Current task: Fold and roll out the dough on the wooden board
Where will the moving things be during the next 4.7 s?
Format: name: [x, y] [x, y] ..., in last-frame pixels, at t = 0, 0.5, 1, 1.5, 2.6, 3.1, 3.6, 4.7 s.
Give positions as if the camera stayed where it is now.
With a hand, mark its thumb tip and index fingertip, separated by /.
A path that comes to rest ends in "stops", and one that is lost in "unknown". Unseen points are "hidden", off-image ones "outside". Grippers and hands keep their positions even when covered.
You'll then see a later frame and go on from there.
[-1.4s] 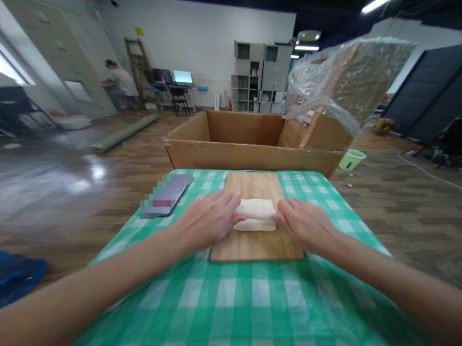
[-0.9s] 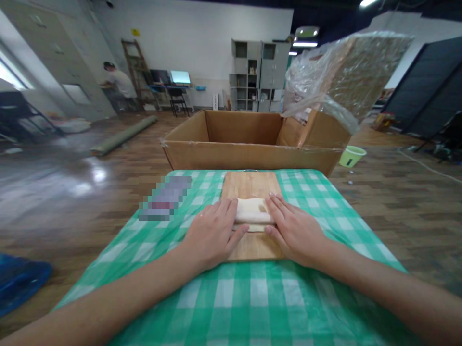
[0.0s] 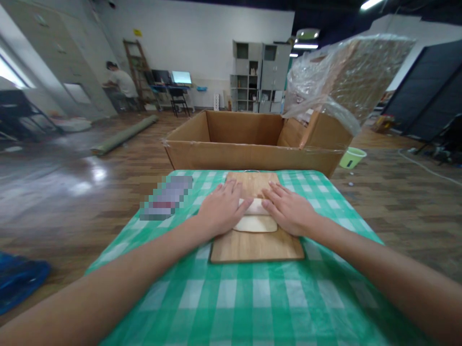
wooden rolling pin: [255, 210] [254, 212] [252, 197] [252, 196] [251, 207] [252, 196] [248, 190] [248, 202]
left hand: [250, 201]/[243, 189] [246, 205]/[242, 193] [247, 186]/[244, 184] [248, 185]/[246, 183] [251, 221]/[242, 201] [246, 191]/[242, 189] [241, 180]/[242, 180] [235, 193]/[231, 199]
right hand: [263, 205]/[262, 195] [263, 207]/[264, 198] [258, 187]/[259, 187] [261, 189]/[259, 188] [259, 217]/[261, 196] [254, 188]/[254, 187] [252, 179]/[256, 185] [258, 200]/[266, 202]

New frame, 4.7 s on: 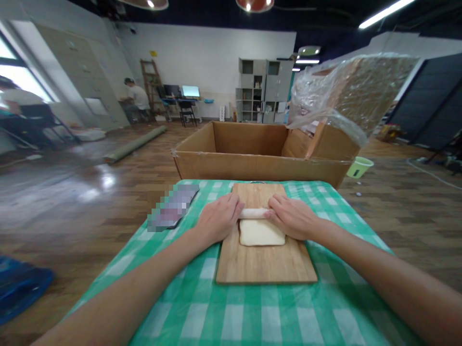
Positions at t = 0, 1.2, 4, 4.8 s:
wooden rolling pin: [255, 213] [252, 203] [257, 203] [257, 206]
left hand: [242, 205]/[238, 210] [240, 191]/[238, 196] unknown
right hand: [266, 212]/[273, 214] [265, 195]/[272, 204] [267, 196]/[268, 197] [273, 196]/[277, 204]

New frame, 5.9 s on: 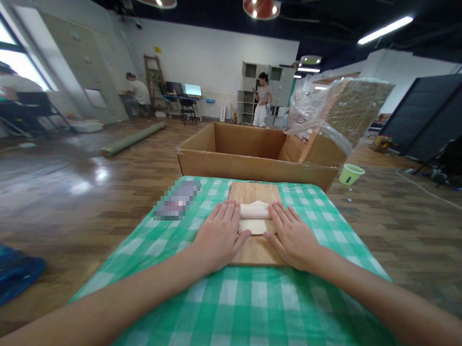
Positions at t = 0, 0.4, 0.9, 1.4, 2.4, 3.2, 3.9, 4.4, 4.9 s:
wooden rolling pin: [255, 213] [256, 217] [259, 222] [259, 238] [253, 249] [251, 258] [252, 223] [251, 213] [251, 219]
left hand: [249, 230]/[241, 207] [247, 225]/[242, 218] [254, 213]/[247, 203] [257, 256]/[253, 223] [256, 221]/[249, 210] [239, 219]/[251, 213] [246, 214]/[244, 202] [244, 199]/[242, 195] [247, 209]/[244, 202]
right hand: [265, 232]/[268, 208] [273, 213]/[271, 218] [263, 211]/[261, 206] [264, 252]/[264, 222] [277, 253]/[277, 251] [276, 261]/[279, 258] [257, 221]/[257, 207] [257, 207]/[252, 202] [255, 212]/[259, 201]

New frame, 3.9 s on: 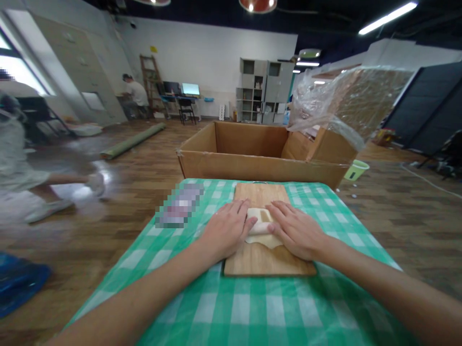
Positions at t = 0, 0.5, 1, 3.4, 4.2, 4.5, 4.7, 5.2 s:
wooden rolling pin: [261, 228] [258, 216] [260, 223] [259, 213] [263, 227] [263, 218] [262, 212] [259, 203]
left hand: [255, 219]/[251, 205] [250, 201]/[248, 197] [255, 213]/[251, 205] [253, 201]/[252, 201] [259, 223]/[251, 205] unknown
right hand: [268, 226]/[265, 210] [265, 210]/[259, 204] [264, 216]/[267, 203] [264, 206]/[257, 199] [272, 229]/[273, 207] [267, 208]/[271, 196] [264, 200]/[266, 194] [266, 187]/[261, 181]

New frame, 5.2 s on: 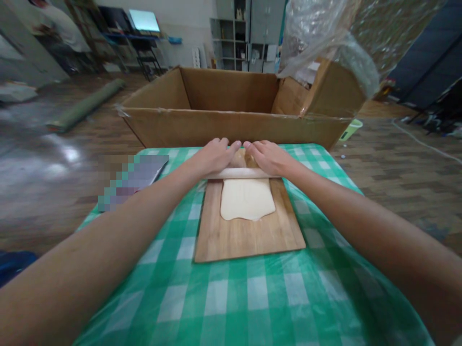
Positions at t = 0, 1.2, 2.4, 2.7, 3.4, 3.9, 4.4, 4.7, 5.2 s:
wooden rolling pin: [243, 173] [240, 168] [254, 221] [253, 212] [245, 179] [243, 182] [247, 199] [250, 212] [257, 231]
left hand: [236, 151]/[237, 146] [230, 141]/[228, 147] [250, 251]/[237, 202] [247, 233]/[236, 193] [239, 170]/[236, 165] [239, 174]/[233, 161] [243, 210]/[234, 179] [244, 231]/[236, 192] [246, 279]/[241, 222]
right hand: [249, 154]/[243, 146] [250, 137]/[254, 149] [265, 255]/[268, 201] [262, 241]/[266, 193] [246, 171]/[247, 167] [245, 177]/[252, 160] [249, 217]/[258, 175] [252, 240]/[259, 189] [261, 288]/[266, 212]

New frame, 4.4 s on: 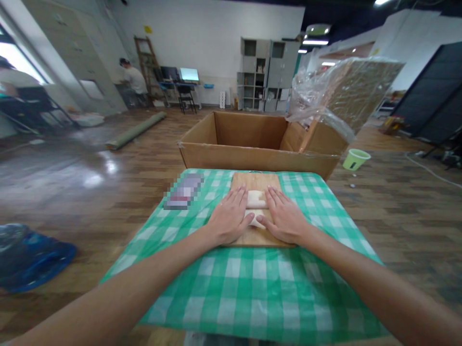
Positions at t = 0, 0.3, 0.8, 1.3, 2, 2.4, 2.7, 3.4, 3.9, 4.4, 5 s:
wooden rolling pin: [256, 204] [258, 211] [261, 221] [259, 202] [257, 188] [257, 195] [258, 204] [257, 214] [312, 212] [293, 235] [293, 235]
left hand: [253, 214]/[248, 193] [253, 228]/[249, 201] [252, 258]/[251, 220] [257, 215]/[251, 192] [256, 185]/[253, 184] [256, 199]/[251, 184] [252, 223]/[252, 198] [247, 196]/[246, 189] [256, 203]/[255, 196] [251, 192]/[255, 183] [251, 193]/[250, 194]
right hand: [257, 218]/[265, 192] [258, 232]/[265, 201] [261, 261]/[268, 215] [260, 214]/[264, 194] [257, 187]/[261, 181] [256, 201]/[262, 185] [258, 227]/[263, 199] [270, 224]/[269, 219] [325, 228]/[326, 233] [265, 195]/[262, 178] [255, 196]/[252, 194]

